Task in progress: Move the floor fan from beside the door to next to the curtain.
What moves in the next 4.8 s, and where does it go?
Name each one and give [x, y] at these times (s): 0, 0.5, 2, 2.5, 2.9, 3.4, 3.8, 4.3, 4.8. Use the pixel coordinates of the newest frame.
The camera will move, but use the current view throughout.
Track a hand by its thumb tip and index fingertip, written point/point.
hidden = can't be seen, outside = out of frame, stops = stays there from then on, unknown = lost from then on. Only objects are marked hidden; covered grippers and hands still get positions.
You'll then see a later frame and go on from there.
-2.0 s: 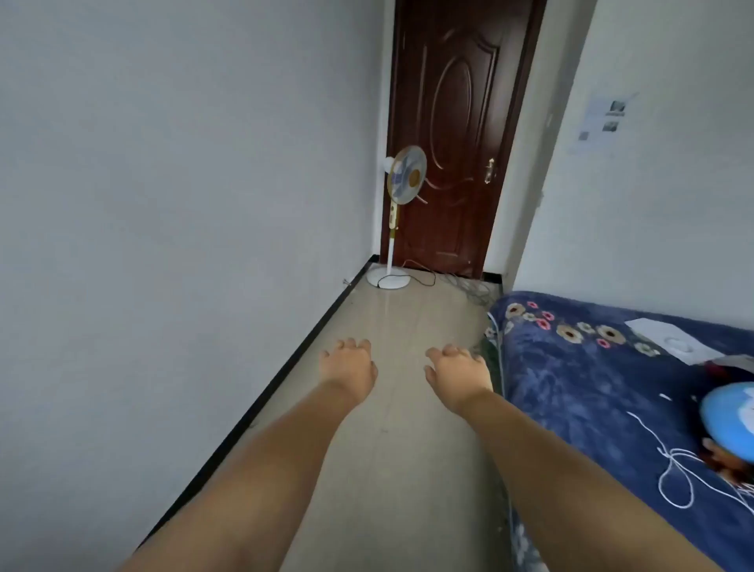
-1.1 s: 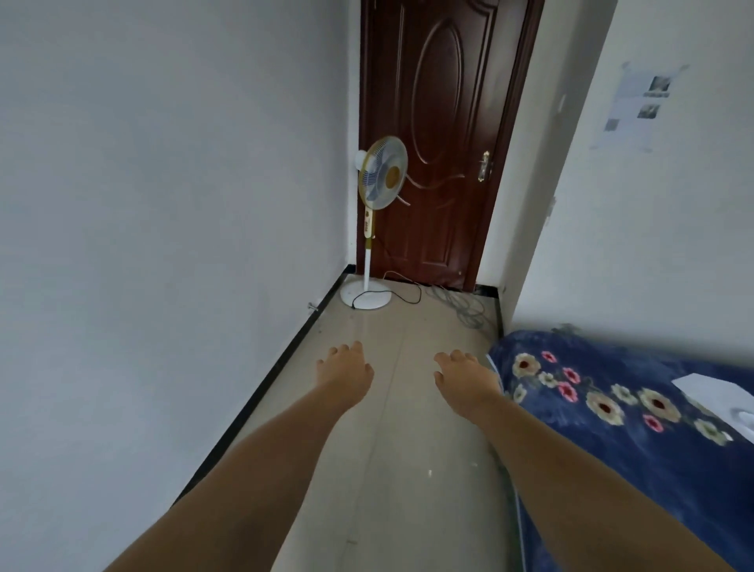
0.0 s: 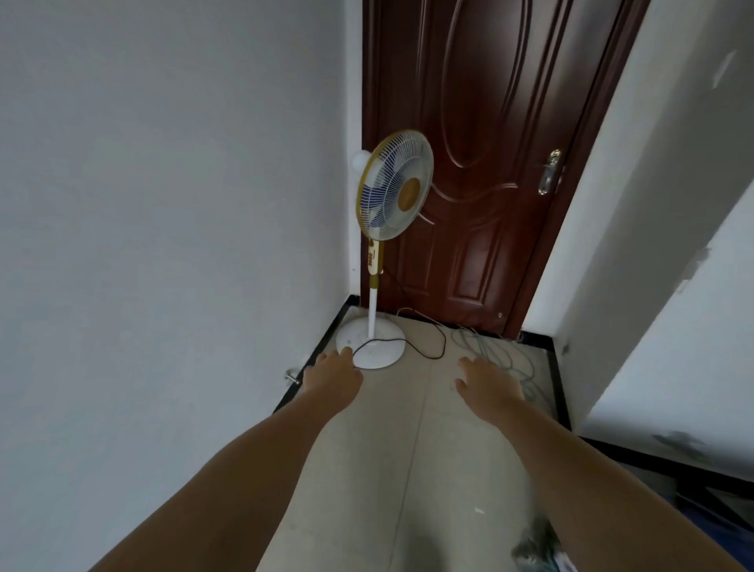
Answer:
white and yellow floor fan: [375, 267] [375, 267] [375, 267] [375, 267] [377, 281] [375, 281] [375, 282] [374, 275] [374, 224]
left hand: [354, 367]/[347, 358] [371, 293]/[364, 293] [379, 317]/[376, 323] [362, 348]/[343, 342] [354, 348]/[334, 349] [349, 345]/[336, 356] [339, 344]/[335, 359] [339, 338]/[333, 353] [334, 310]/[327, 329]
right hand: [457, 372]/[459, 360] [444, 279]/[444, 277] [409, 305]/[408, 305] [397, 325]/[400, 326] [396, 328]/[400, 332] [396, 323]/[400, 329] [396, 323]/[401, 332] [395, 312]/[400, 323] [393, 281]/[400, 294]

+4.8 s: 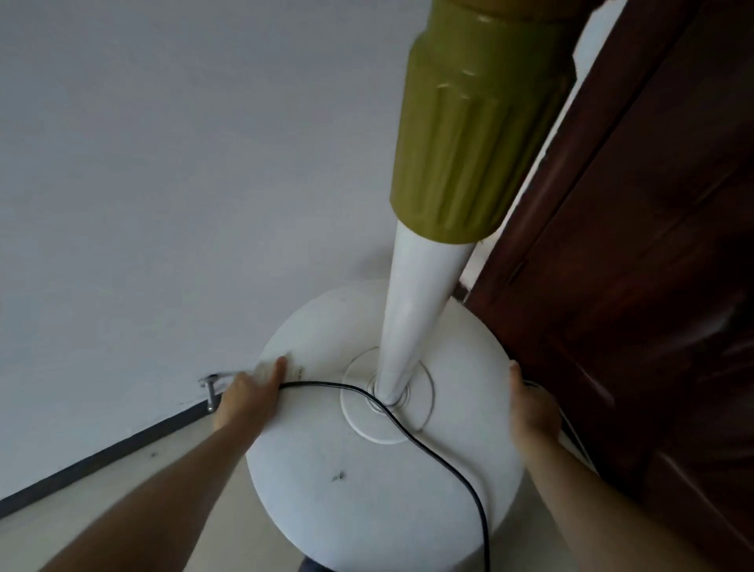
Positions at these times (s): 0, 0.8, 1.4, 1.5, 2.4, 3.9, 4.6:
left hand: [279, 358]/[252, 384] outside unknown
right hand: [514, 363]/[512, 400] [200, 207]/[252, 301] unknown

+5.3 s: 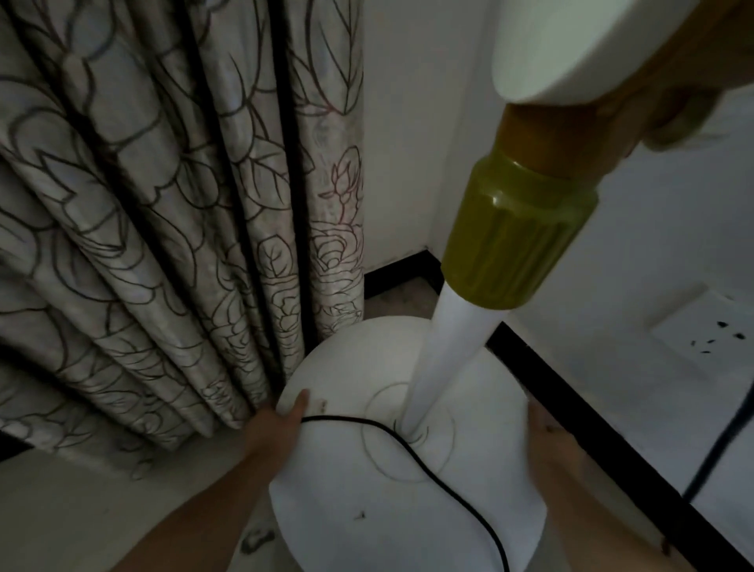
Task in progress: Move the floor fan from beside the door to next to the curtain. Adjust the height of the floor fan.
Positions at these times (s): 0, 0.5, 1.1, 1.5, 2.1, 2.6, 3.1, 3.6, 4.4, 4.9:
white and yellow floor fan: [514, 230] [498, 274] [516, 274] [520, 274] [522, 244] [522, 244] [585, 187] [572, 167] [580, 163] [574, 158]
left hand: [306, 389]/[281, 407] [321, 410]/[292, 431] [321, 403]/[293, 426] [322, 400]/[293, 419] [336, 412]/[325, 423] [388, 312]/[392, 325] outside outside outside outside
right hand: [531, 401]/[525, 444] [529, 423]/[533, 451] [520, 416]/[519, 450] [518, 419]/[521, 445] [505, 405]/[509, 423] [504, 393]/[500, 399] [445, 344]/[506, 288] [456, 298]/[478, 270] [461, 300]/[471, 275] [457, 301]/[468, 264]

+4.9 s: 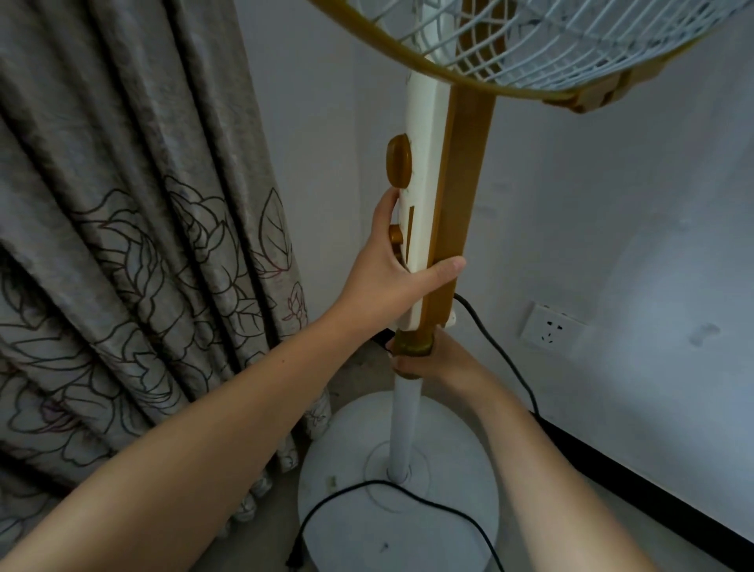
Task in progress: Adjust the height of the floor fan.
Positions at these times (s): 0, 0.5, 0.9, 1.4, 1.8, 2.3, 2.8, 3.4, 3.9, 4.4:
white and yellow floor fan: [431, 254] [431, 253] [437, 251] [442, 252] [444, 251] [439, 252] [435, 256] [450, 161] [443, 127] [449, 115]
left hand: [458, 256]/[400, 182] [457, 259]/[397, 182] [459, 259]/[399, 184] [458, 261]/[399, 184] [460, 257]/[404, 180] [460, 257]/[405, 183] [462, 262]/[399, 188] [505, 119]/[431, 36] [511, 62]/outside [517, 48]/outside
right hand: [385, 361]/[386, 337] [384, 360]/[387, 336] [383, 344]/[403, 324] [383, 345]/[407, 328] [382, 351]/[401, 326] [387, 366]/[387, 341] [385, 352]/[390, 335] [387, 361]/[401, 344] [382, 358]/[398, 342] [390, 360]/[396, 335]

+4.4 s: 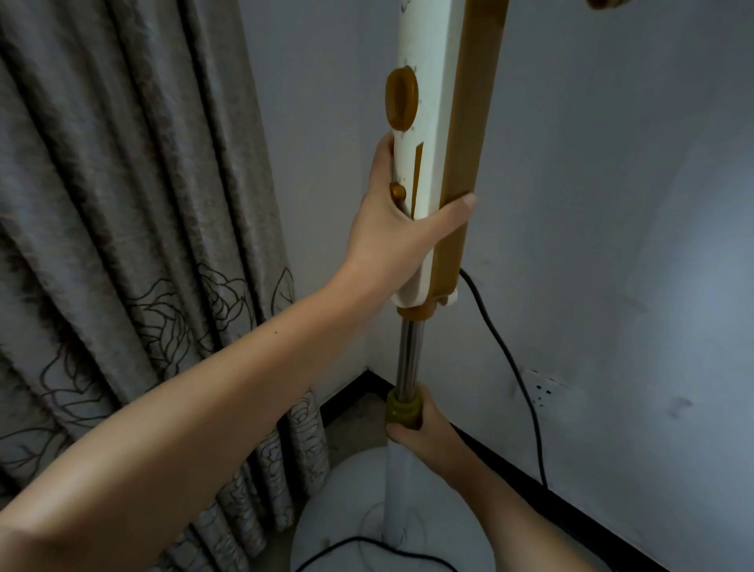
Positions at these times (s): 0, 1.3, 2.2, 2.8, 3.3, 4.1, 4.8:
white and yellow floor fan: [438, 206] [445, 209] [443, 211] [447, 220] [448, 215] [447, 217] [449, 223]
left hand: [470, 198]/[403, 128] [471, 198]/[401, 128] [466, 201]/[400, 133] [461, 209]/[397, 141] [455, 209]/[389, 143] [452, 210]/[384, 144] [463, 218]/[401, 144]
right hand: [382, 423]/[389, 399] [391, 429]/[391, 401] [389, 429]/[394, 400] [375, 424]/[397, 408] [378, 409]/[396, 409] stops

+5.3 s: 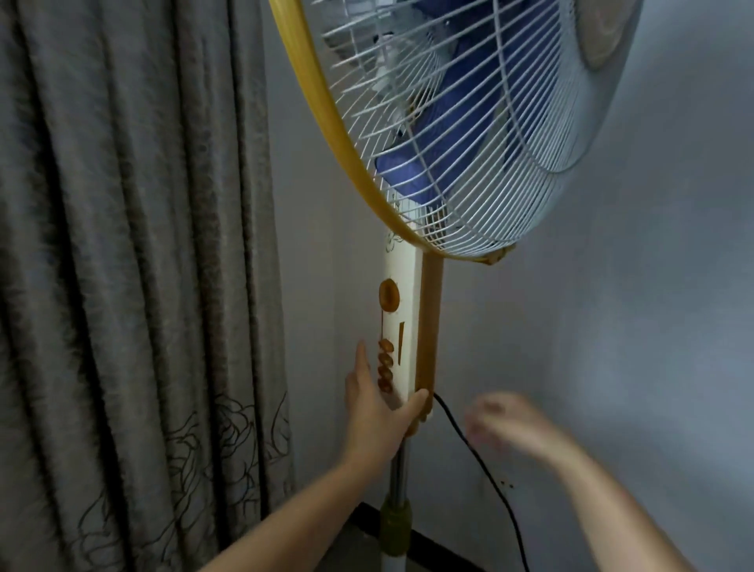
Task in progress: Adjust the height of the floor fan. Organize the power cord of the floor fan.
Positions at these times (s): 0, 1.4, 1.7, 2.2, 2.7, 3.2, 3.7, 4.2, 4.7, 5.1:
white and yellow floor fan: [415, 324] [358, 287] [363, 285] [368, 281] [378, 361] stops
black power cord: [489, 475] [489, 475] [489, 475] [489, 475] [489, 475] [489, 475] outside outside [473, 416] [474, 432]
left hand: [427, 393]/[363, 336] [417, 362]/[395, 318] [420, 365]/[401, 321] [431, 357]/[400, 317] outside outside outside outside [359, 450]/[369, 450] [375, 411]/[385, 417]
right hand: [466, 415]/[461, 429] [373, 313]/[396, 290] [369, 312]/[399, 292] [376, 308]/[399, 281] [496, 462]/[495, 483] outside outside [512, 561]/outside [474, 406]/[469, 415] [424, 395]/[414, 397]

